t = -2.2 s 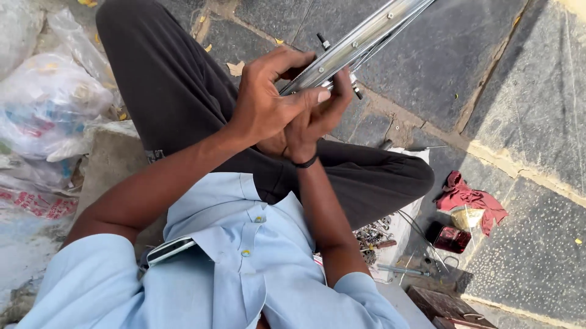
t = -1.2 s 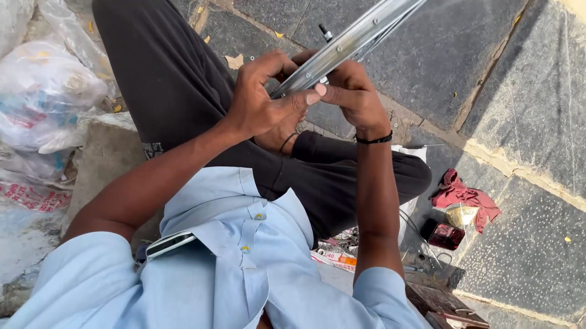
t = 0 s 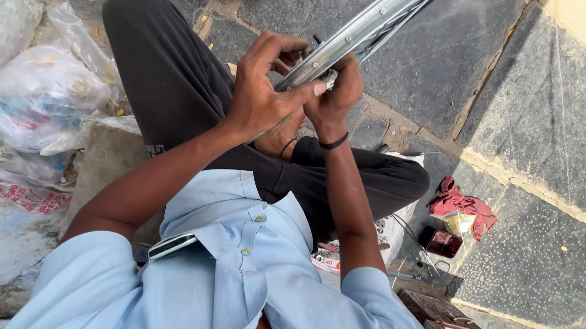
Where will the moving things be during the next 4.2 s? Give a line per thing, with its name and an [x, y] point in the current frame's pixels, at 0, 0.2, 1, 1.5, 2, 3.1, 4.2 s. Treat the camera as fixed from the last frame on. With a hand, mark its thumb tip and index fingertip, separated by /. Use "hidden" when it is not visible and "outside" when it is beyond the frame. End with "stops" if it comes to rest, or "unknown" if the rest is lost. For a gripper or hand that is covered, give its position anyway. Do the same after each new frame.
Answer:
left hand: [319, 85]/[306, 51] [331, 81]/[328, 50] [320, 93]/[310, 58] [327, 72]/[316, 54] [312, 97]/[302, 63] [319, 90]/[306, 64] [319, 93]/[308, 65]
right hand: [303, 70]/[319, 59] [301, 78]/[325, 66] [302, 72]/[326, 72] [332, 71]/[343, 52] [295, 82]/[320, 69] [302, 73]/[325, 75] [307, 87]/[308, 49]

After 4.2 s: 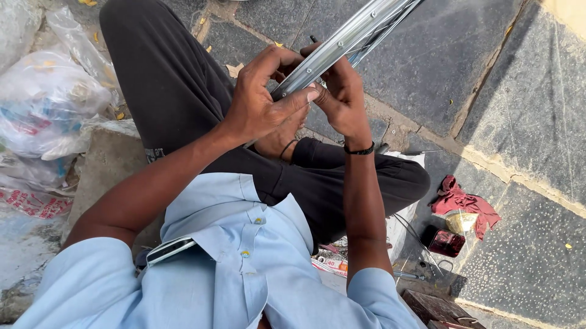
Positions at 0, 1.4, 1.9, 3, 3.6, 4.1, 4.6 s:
silver spoked bicycle wheel: [339, 46] [334, 49] [342, 51] [337, 57] [336, 58] [343, 55] [331, 54]
left hand: [316, 93]/[305, 65] [314, 101]/[304, 71] [327, 84]/[317, 63] [313, 100]/[301, 64] [314, 98]/[301, 68] [318, 95]/[317, 66] [314, 100]/[302, 74]
right hand: [304, 88]/[305, 50] [294, 80]/[318, 76] [333, 81]/[346, 62] [285, 96]/[305, 95] [290, 93]/[308, 82] [328, 95]/[345, 79] [292, 86]/[311, 82]

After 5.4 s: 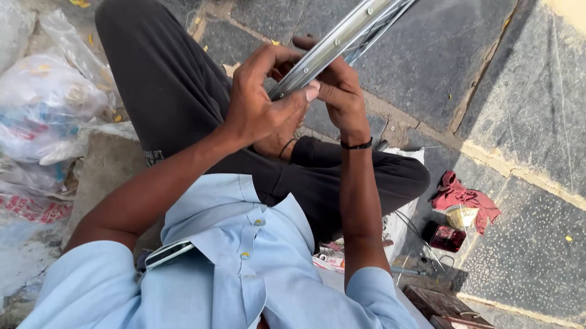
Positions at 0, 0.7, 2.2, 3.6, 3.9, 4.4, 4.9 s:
silver spoked bicycle wheel: [335, 46] [339, 56] [339, 50] [337, 56] [337, 55] [344, 60] [339, 62]
small metal spoke wrench: hidden hidden [325, 82] hidden [321, 87] [321, 90] [320, 94]
left hand: [316, 90]/[305, 58] [322, 94]/[323, 60] [320, 81]/[306, 47] [343, 78]/[339, 41] [318, 100]/[308, 72] [323, 102]/[311, 73] [317, 100]/[307, 73]
right hand: [321, 81]/[310, 38] [300, 88]/[323, 78] [297, 75]/[319, 70] [306, 88]/[325, 76] [323, 82]/[327, 61] [290, 96]/[312, 86] [321, 95]/[333, 75]

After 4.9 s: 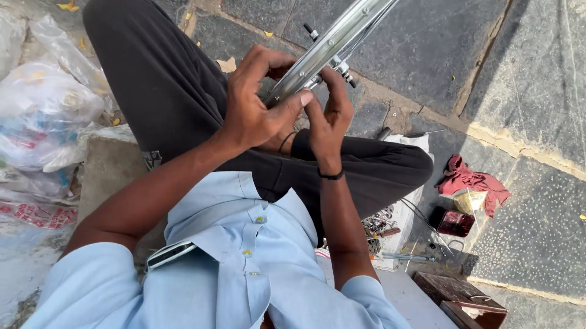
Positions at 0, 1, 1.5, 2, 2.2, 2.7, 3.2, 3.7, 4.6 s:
silver spoked bicycle wheel: [331, 46] [328, 34] [331, 36] [323, 36] [321, 36] [318, 34] [331, 38] [315, 36] [326, 39]
small metal spoke wrench: [314, 81] [316, 75] [317, 72] [314, 68] [313, 66] [316, 69] [320, 71] hidden hidden
left hand: [309, 87]/[297, 59] [314, 78]/[304, 51] [312, 84]/[298, 57] [311, 85]/[296, 44] [310, 82]/[295, 47] [331, 51]/[316, 25] [313, 83]/[299, 58] [329, 56]/[321, 22] [303, 87]/[291, 53]
right hand: [315, 83]/[326, 61] [325, 60]/[336, 36] [309, 73]/[302, 39] [321, 51]/[323, 41] [305, 69]/[300, 23] [303, 62]/[324, 45] [310, 79]/[305, 34] [302, 74]/[323, 58] [286, 74]/[308, 63]

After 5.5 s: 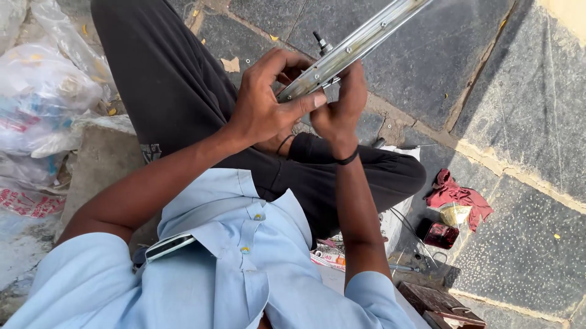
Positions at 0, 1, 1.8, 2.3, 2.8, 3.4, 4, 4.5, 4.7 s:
silver spoked bicycle wheel: [348, 51] [343, 45] [340, 45] [342, 46] [334, 43] [333, 38] [341, 51] [344, 51] [336, 45]
small metal spoke wrench: [331, 82] [326, 80] [338, 61] [329, 84] hidden hidden hidden hidden hidden
left hand: [321, 99]/[311, 70] [325, 91]/[318, 65] [333, 64]/[326, 35] [321, 83]/[310, 53] [344, 60]/[330, 29] [343, 55]/[341, 14] [319, 97]/[310, 57] [319, 93]/[317, 52] [333, 80]/[332, 38]
right hand: [309, 87]/[323, 52] [330, 73]/[361, 34] [348, 67]/[363, 57] [306, 74]/[323, 36] [315, 68]/[331, 48] [310, 71]/[326, 54] [324, 92]/[336, 62] [291, 82]/[316, 80] [308, 82]/[328, 72]

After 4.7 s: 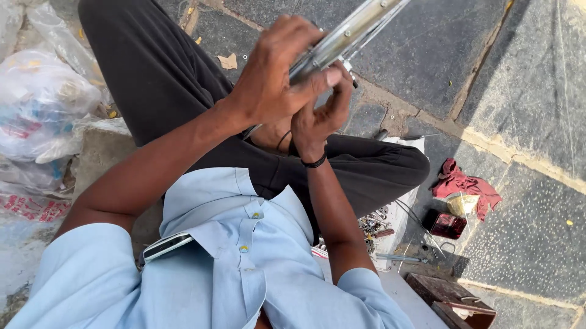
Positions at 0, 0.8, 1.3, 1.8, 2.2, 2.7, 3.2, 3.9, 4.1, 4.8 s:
silver spoked bicycle wheel: [337, 44] [345, 46] [330, 34] [348, 48] [352, 49] [337, 43] [345, 43] [343, 48] [354, 48] [349, 41]
small metal spoke wrench: hidden [327, 80] [336, 63] [327, 82] [328, 80] [330, 78] [331, 76] hidden hidden hidden
left hand: [333, 80]/[333, 38] [321, 95]/[308, 58] [339, 63]/[327, 26] [324, 95]/[311, 66] [335, 82]/[329, 56] [324, 82]/[311, 43] [327, 79]/[314, 40] [330, 92]/[319, 60] [333, 92]/[322, 60] [333, 86]/[324, 52]
right hand: [309, 82]/[329, 71] [301, 75]/[328, 64] [331, 73]/[335, 66] [317, 94]/[310, 58] [303, 91]/[336, 78] [326, 76]/[331, 43] [293, 64]/[318, 58] [333, 89]/[340, 35] [317, 76]/[332, 55] [298, 72]/[322, 65]

